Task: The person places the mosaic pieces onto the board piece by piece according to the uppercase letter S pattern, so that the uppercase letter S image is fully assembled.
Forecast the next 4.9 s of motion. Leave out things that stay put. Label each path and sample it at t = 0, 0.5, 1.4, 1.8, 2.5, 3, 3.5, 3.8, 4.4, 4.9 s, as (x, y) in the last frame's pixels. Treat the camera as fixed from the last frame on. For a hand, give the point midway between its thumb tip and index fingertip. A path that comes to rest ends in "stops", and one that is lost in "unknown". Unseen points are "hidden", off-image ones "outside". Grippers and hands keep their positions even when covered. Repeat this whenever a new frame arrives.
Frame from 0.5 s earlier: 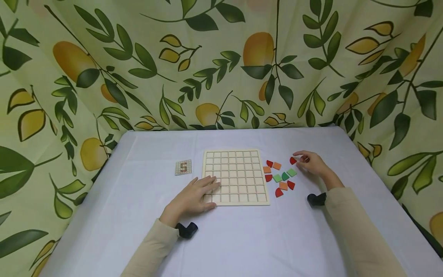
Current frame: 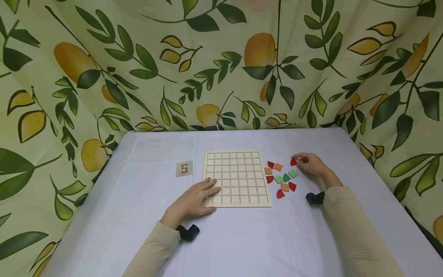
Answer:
red quarter-circle mosaic piece: (293, 162) (292, 162) (290, 160) (280, 159) (264, 160) (253, 162) (247, 161) (243, 161) stops
right hand: (299, 163) (298, 165) (293, 163) (283, 161) (267, 162) (255, 164) (249, 164) (245, 163) stops

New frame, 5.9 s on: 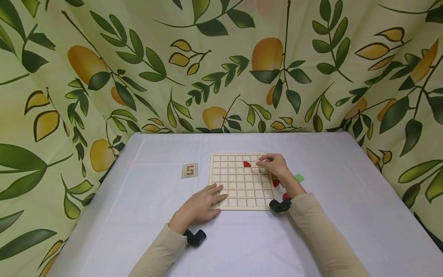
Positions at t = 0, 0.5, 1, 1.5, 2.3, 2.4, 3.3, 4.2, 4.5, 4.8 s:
orange square mosaic piece: (291, 191) (291, 191) (291, 191) (291, 191) (291, 191) (291, 191) (291, 190) (285, 185) (278, 183) (275, 181)
right hand: (261, 162) (271, 166) (278, 174) (286, 184) (295, 192) (296, 193) (296, 194) (289, 188) (283, 186) (280, 184)

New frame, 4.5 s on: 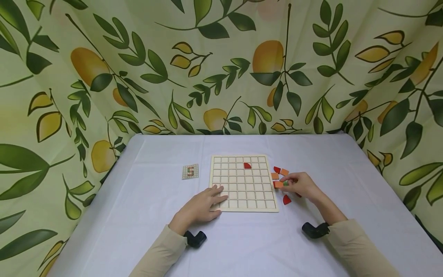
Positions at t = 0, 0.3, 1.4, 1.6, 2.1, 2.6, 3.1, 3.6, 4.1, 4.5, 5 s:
orange square mosaic piece: (279, 185) (276, 183) (261, 174) (259, 174) (253, 171) (247, 167) (244, 165) (242, 164) stops
right hand: (284, 187) (280, 185) (266, 176) (263, 176) (256, 172) (251, 169) (247, 167) stops

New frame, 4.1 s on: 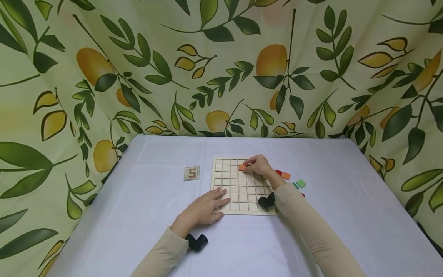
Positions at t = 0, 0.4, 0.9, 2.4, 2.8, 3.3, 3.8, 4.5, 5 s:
right hand: (245, 168) (245, 169) (246, 168) (259, 174) (265, 178) (272, 184) (278, 190) (283, 197) (287, 199)

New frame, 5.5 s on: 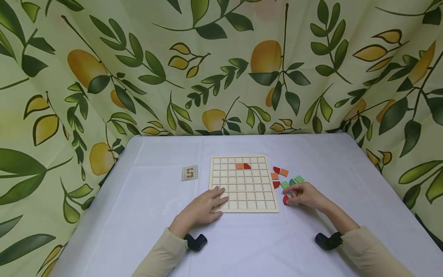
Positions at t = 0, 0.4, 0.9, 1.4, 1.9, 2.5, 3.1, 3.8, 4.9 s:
red quarter-circle mosaic piece: (286, 200) (286, 200) (286, 200) (285, 199) (282, 194) (278, 189) (272, 183) (264, 177) (248, 169)
right hand: (287, 200) (289, 201) (290, 202) (290, 201) (288, 197) (284, 191) (277, 186) (270, 179) (252, 171)

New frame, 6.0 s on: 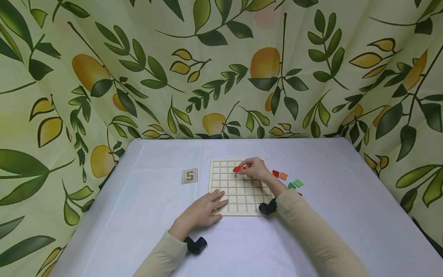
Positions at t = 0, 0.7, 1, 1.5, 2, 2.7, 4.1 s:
right hand: (240, 171) (238, 170) (236, 170) (235, 170) (236, 170) (236, 169) (255, 171)

